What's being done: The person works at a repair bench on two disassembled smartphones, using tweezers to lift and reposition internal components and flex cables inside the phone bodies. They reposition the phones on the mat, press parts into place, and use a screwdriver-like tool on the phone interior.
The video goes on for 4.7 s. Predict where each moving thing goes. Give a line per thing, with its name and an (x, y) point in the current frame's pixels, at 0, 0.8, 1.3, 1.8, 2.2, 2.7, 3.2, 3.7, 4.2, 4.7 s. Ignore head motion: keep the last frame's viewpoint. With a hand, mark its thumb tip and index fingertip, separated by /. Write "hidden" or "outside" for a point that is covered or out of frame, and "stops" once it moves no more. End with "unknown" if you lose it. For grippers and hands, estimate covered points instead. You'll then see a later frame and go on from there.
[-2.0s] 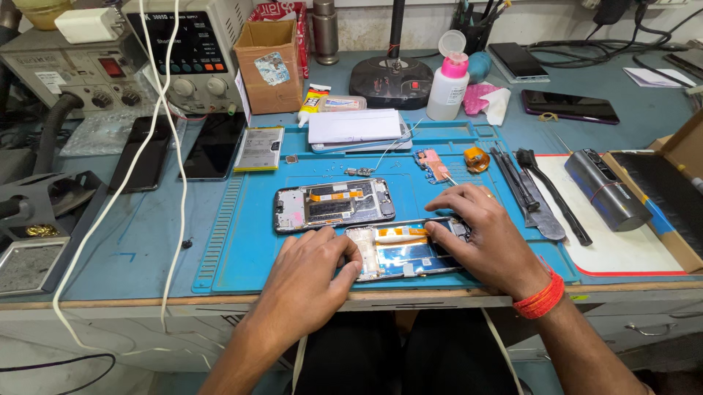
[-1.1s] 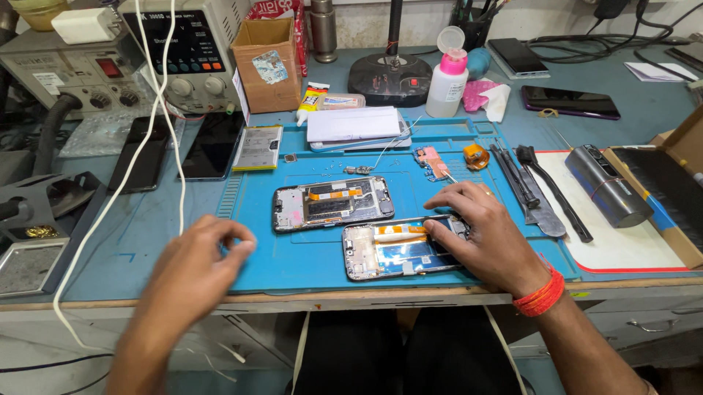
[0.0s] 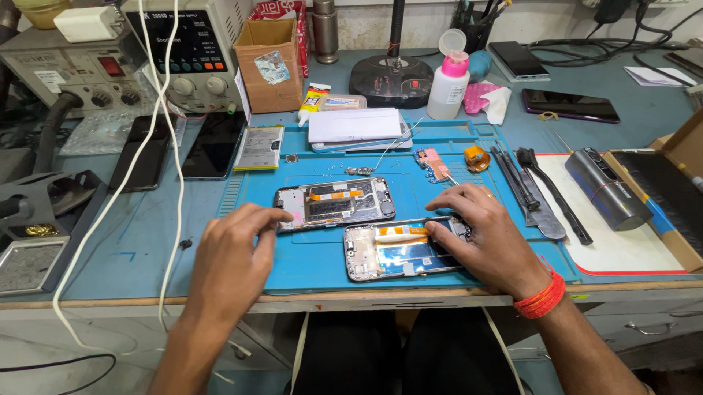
left hand: (270, 229)/(287, 219) (340, 265)/(347, 241) (325, 248)/(329, 233) (227, 219)/(230, 195) (219, 244)/(224, 205) (203, 222)/(199, 200) (197, 210)/(199, 194) (228, 249)/(224, 204) (233, 251)/(225, 216) (300, 249)/(278, 168)

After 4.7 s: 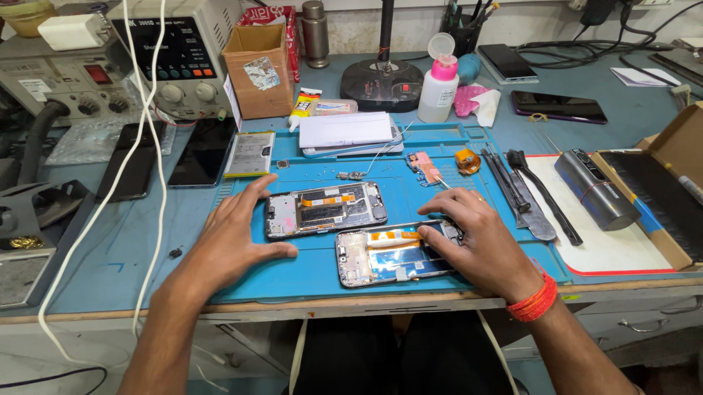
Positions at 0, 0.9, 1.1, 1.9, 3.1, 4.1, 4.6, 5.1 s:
metal tweezers: (444, 184) (444, 184) (465, 201) (324, 142) (310, 174) (307, 172) (385, 201) (403, 231)
small black phone component: hidden hidden hidden (285, 212) (285, 212) (283, 213) (317, 235) (352, 257)
right hand: (423, 233)/(424, 216) (485, 200)/(490, 187) (472, 213)/(485, 208) (321, 150)/(318, 142) (309, 181)/(308, 167) (305, 179)/(305, 165) (383, 215)/(387, 200) (404, 240)/(408, 230)

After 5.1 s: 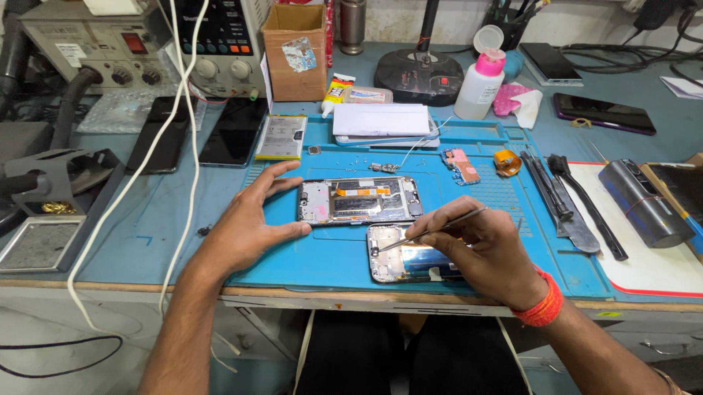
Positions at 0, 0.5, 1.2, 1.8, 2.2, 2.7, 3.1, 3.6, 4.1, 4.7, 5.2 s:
metal tweezers: (432, 229) (429, 232) (427, 233) (428, 233) (427, 234) (426, 233) (424, 233) (424, 232) (425, 234) (424, 236) (449, 221)
right hand: (429, 238)/(434, 229) (425, 242)/(428, 234) (422, 244)/(424, 232) (424, 246)/(428, 231) (420, 247)/(423, 233) (420, 244)/(423, 231) (418, 244)/(420, 233) (419, 243)/(423, 233) (418, 246)/(421, 234) (418, 246)/(422, 234) (437, 232)/(449, 209)

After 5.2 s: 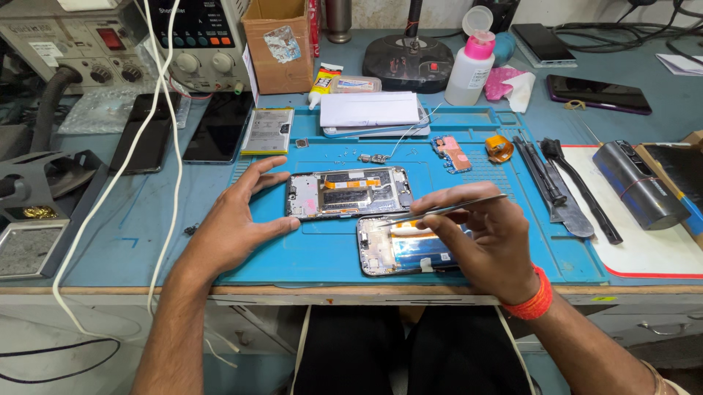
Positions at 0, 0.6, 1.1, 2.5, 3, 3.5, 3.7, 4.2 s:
metal tweezers: (442, 211) (492, 201) (497, 200) (493, 202) (488, 208) (470, 231) (455, 242) (447, 244)
right hand: (431, 222)/(442, 199) (486, 205)/(496, 185) (487, 205)/(496, 187) (484, 207)/(492, 188) (480, 214)/(488, 194) (464, 241)/(465, 222) (451, 253)/(450, 235) (444, 254)/(443, 239)

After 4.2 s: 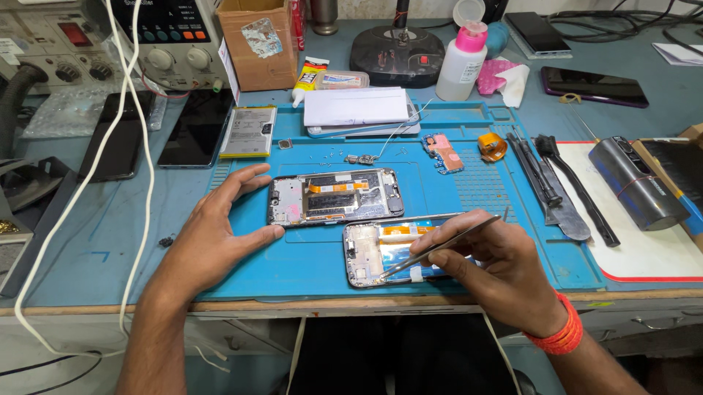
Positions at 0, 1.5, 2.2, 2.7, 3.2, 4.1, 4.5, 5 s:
metal tweezers: (439, 247) (442, 252) (441, 255) (442, 257) (450, 260) (451, 281) (451, 288) (440, 315)
right hand: (437, 257)/(435, 241) (436, 263)/(436, 245) (434, 267)/(434, 249) (433, 269)/(436, 250) (439, 271)/(443, 251) (435, 286)/(442, 270) (435, 289)/(443, 280) (430, 320)/(432, 307)

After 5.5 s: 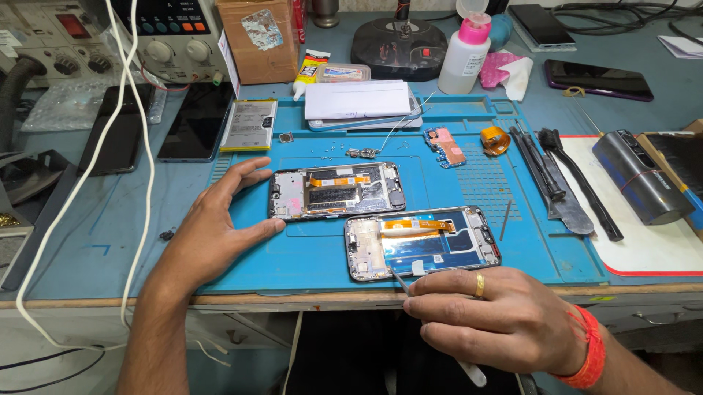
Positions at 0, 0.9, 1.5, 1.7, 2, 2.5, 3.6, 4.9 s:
metal tweezers: (436, 324) (467, 319) (531, 215) (536, 205) (529, 202) (482, 233) hidden (517, 203)
right hand: (432, 340)/(433, 324) (455, 324)/(458, 311) (506, 221)/(527, 200) (519, 209)/(533, 189) (520, 205)/(529, 188) (479, 238)/(484, 229) (555, 172)/(557, 149) (427, 269)/(418, 233)

